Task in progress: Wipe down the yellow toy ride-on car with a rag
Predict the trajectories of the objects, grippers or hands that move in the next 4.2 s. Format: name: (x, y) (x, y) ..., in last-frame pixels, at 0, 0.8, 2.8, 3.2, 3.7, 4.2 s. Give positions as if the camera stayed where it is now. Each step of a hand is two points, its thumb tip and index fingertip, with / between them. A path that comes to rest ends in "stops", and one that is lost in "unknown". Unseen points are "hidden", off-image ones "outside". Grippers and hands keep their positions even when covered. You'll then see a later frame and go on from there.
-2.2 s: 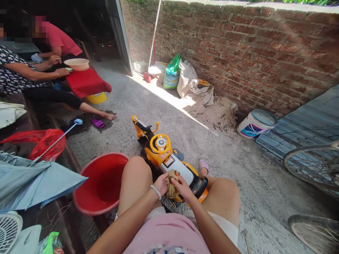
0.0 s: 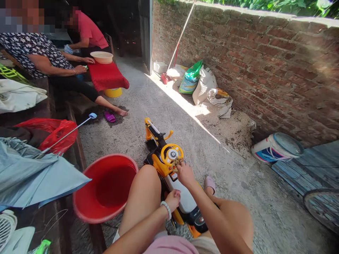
tan patterned rag: (179, 164) (161, 152) (173, 162) (177, 156) (173, 163) (178, 157)
left hand: (183, 195)/(181, 194) (180, 198)/(180, 196) (183, 198)/(181, 196) (182, 198)/(181, 196) (182, 198)/(181, 197) (181, 208)/(182, 202)
right hand: (179, 172)/(177, 169) (162, 160)/(160, 160) (175, 169)/(175, 168) (179, 159)/(178, 156) (176, 170)/(173, 167) (180, 162)/(177, 158)

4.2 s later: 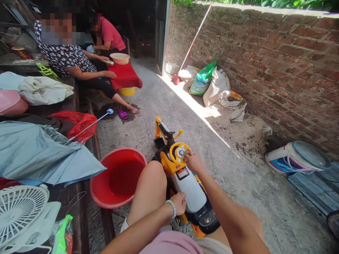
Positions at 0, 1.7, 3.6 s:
tan patterned rag: (186, 156) (187, 163) (183, 161)
left hand: (187, 206)/(187, 201) (178, 158)/(174, 154) (184, 165)/(180, 163)
right hand: (188, 160)/(185, 156) (188, 165)/(185, 163) (181, 162)/(182, 165)

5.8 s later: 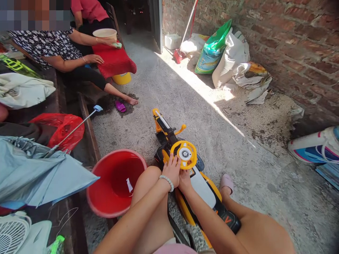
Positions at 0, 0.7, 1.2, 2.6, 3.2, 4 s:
tan patterned rag: hidden (188, 172) (185, 178) (206, 183) (197, 192) (204, 201)
right hand: (177, 173)/(174, 165) (184, 181)/(181, 173) (179, 188)/(176, 186) (200, 188)/(203, 181) (189, 204)/(183, 199) (203, 200)/(208, 201)

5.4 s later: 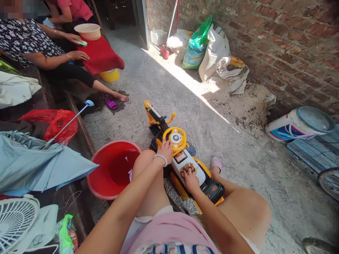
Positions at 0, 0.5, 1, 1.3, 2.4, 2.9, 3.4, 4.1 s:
tan patterned rag: (188, 169) (197, 179) (190, 168) (195, 170) (215, 187) (221, 179) (221, 181) (209, 189)
right hand: (186, 177)/(183, 170) (194, 182)/(196, 175) (189, 175)/(189, 166) (191, 179)/(193, 168) (206, 197)/(207, 191) (218, 183)/(218, 181) (218, 181)/(218, 180) (210, 192)/(208, 189)

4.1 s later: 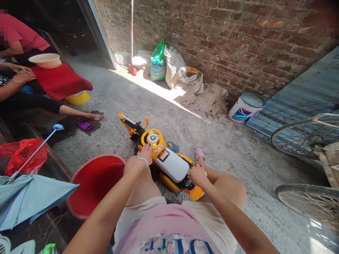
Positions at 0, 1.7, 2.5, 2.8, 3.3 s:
yellow toy ride-on excavator car: (164, 156) (164, 154) (173, 151) (183, 155) (180, 154)
tan patterned rag: (192, 174) (202, 185) (214, 171) (225, 178) hidden
left hand: (150, 158)/(153, 146) (151, 150)/(151, 147) (159, 146)/(160, 143) (169, 154)/(172, 150) (165, 154)/(167, 149)
right hand: (192, 176)/(191, 174) (203, 174)/(199, 177) (214, 162)/(209, 166) (223, 169)/(222, 173) unknown

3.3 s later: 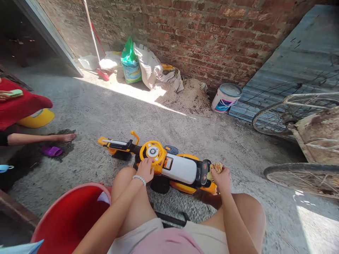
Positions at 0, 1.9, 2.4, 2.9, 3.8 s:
tan patterned rag: hidden (177, 191) (178, 195) (180, 199) (189, 169)
left hand: (151, 168)/(153, 162) (155, 155)/(151, 145) (155, 155)/(151, 145) (152, 166)/(151, 152) (149, 174)/(151, 157)

